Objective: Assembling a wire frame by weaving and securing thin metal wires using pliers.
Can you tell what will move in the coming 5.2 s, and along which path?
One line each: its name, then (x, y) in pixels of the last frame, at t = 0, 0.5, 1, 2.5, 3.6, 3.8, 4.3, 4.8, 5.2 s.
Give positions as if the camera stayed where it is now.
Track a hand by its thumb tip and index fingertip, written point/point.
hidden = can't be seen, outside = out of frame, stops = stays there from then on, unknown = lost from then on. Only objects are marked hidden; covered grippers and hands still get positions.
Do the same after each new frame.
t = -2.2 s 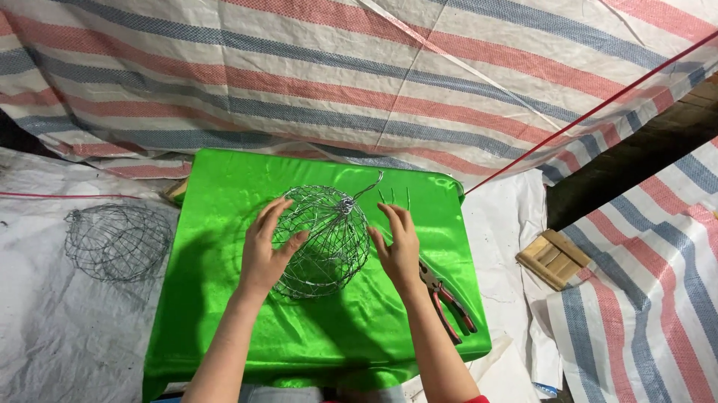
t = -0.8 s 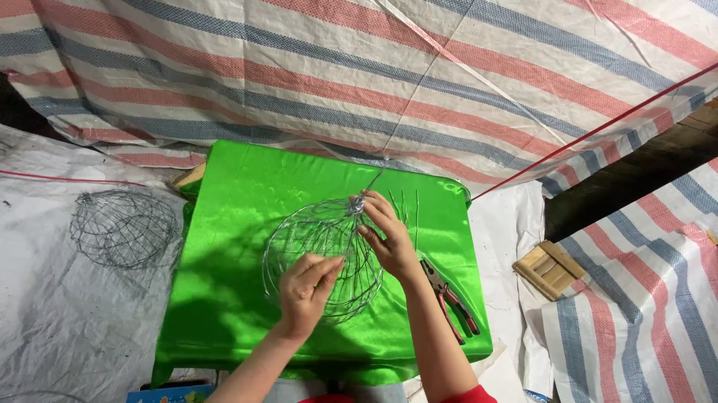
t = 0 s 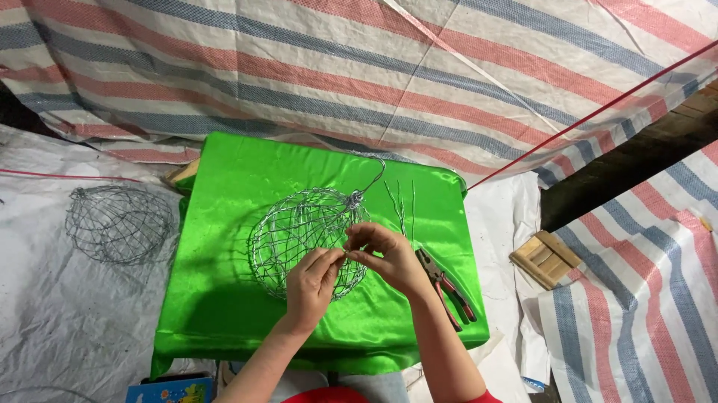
round silver wire cage with hook: (310, 244) (310, 244) (307, 246) (309, 242) (336, 272) (340, 268) (345, 265) (342, 267) (338, 266)
left hand: (340, 257)/(346, 253) (341, 253)/(343, 255) (336, 255)/(341, 258) (348, 254)/(340, 254) (364, 216)/(361, 205) (373, 221)/(371, 209) (379, 219)/(379, 212) (371, 218)/(380, 213) (369, 220)/(377, 214)
right hand: (346, 259)/(347, 233) (340, 250)/(343, 244) (353, 228)/(345, 238) (355, 238)/(360, 221) (377, 234)/(371, 226) (379, 239)/(373, 232) (382, 237)/(380, 224) (380, 247)/(378, 237) (383, 266)/(374, 249)

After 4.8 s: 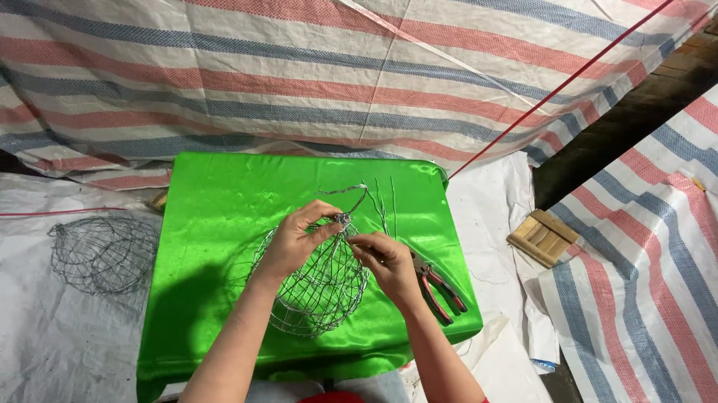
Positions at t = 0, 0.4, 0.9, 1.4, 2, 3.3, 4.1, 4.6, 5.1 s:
right hand: (353, 250)/(349, 240) (357, 268)/(346, 253) (343, 264)/(345, 256) (344, 247)/(344, 242) (349, 245)/(349, 238) (344, 250)/(339, 237) (357, 260)/(351, 258) (351, 254)/(349, 247) (349, 248)/(347, 245)

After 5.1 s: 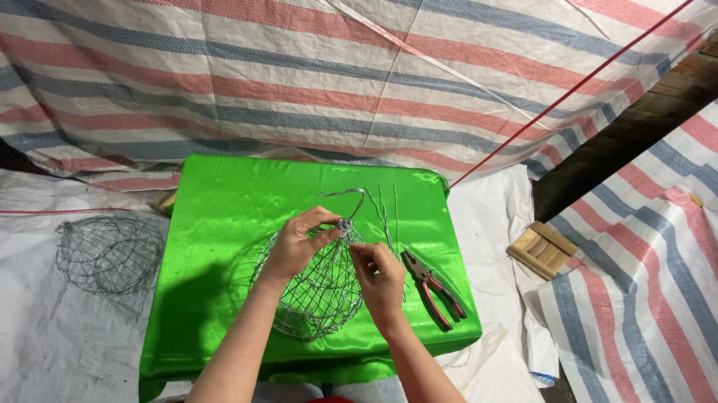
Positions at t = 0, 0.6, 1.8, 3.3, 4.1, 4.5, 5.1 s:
right hand: (354, 250)/(352, 247) (351, 245)/(352, 240) (351, 253)/(347, 248) (349, 247)/(358, 241) (341, 269)/(344, 273) (344, 263)/(344, 267) (384, 274)/(382, 271)

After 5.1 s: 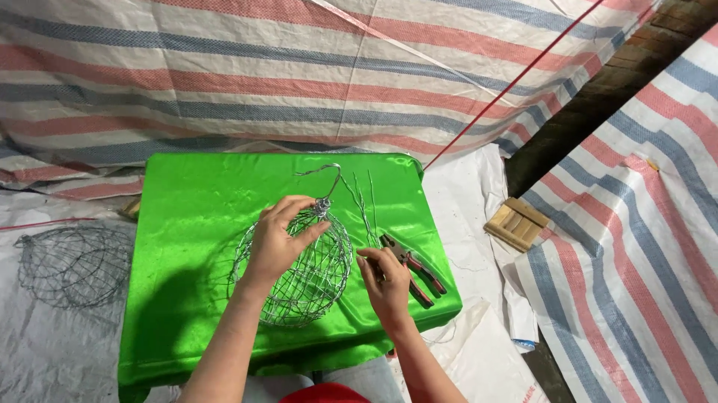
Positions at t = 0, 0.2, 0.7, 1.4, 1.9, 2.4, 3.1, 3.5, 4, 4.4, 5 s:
left hand: (326, 223)/(317, 206) (345, 231)/(315, 206) (317, 224)/(310, 212) (302, 236)/(301, 197) (304, 263)/(297, 242) (299, 263)/(306, 243) (304, 260)/(305, 244) (297, 266)/(294, 250) (294, 266)/(291, 251) (316, 222)/(323, 192) (327, 202)/(329, 191)
right hand: (361, 256)/(359, 252) (356, 264)/(355, 257) (358, 276)/(355, 270) (339, 266)/(337, 256) (323, 266)/(323, 252) (320, 270)/(320, 255) (320, 271)/(318, 256) (320, 275)/(319, 259) (319, 274)/(316, 263) (301, 288)/(302, 263) (323, 271)/(322, 243)

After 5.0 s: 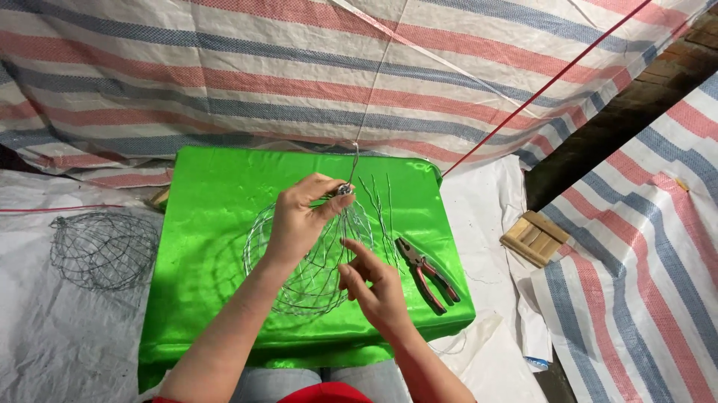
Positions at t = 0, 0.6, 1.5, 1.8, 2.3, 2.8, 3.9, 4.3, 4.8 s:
left hand: (351, 201)/(352, 191) (335, 213)/(327, 203) (342, 240)/(331, 203) (342, 240)/(330, 206) (344, 242)/(332, 207) (345, 241)/(332, 207) (344, 240)/(331, 206) (345, 239)/(332, 204) (332, 224)/(335, 206)
right hand: (341, 270)/(341, 242) (350, 244)/(349, 247) (349, 245)/(353, 248) (348, 244)/(352, 244) (350, 243)/(351, 242) (344, 241)/(348, 235) (348, 241)/(344, 231) (344, 235)/(341, 226) (338, 236)/(336, 226)

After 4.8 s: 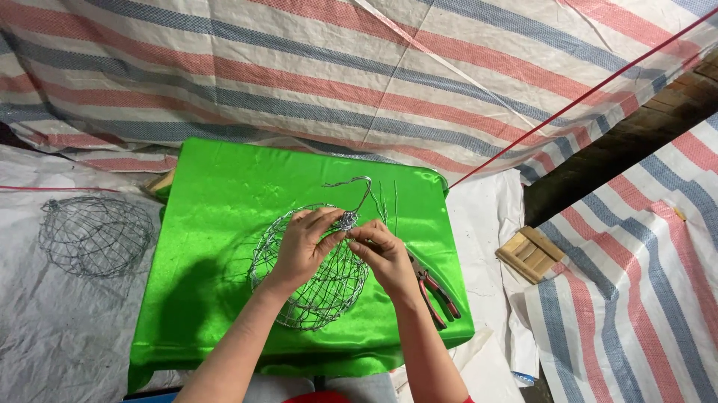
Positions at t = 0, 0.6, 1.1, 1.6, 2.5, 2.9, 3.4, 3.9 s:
left hand: (345, 233)/(348, 214) (345, 229)/(350, 214) (346, 229)/(352, 214) (347, 228)/(351, 213) (347, 223)/(343, 210) (343, 225)/(337, 212) (339, 226)/(338, 214) (328, 219)/(333, 204)
right hand: (349, 245)/(347, 235) (347, 241)/(346, 232) (348, 241)/(366, 213) (348, 235)/(362, 213) (361, 246)/(365, 223) (347, 248)/(353, 228) (347, 248)/(352, 230) (347, 248)/(359, 223)

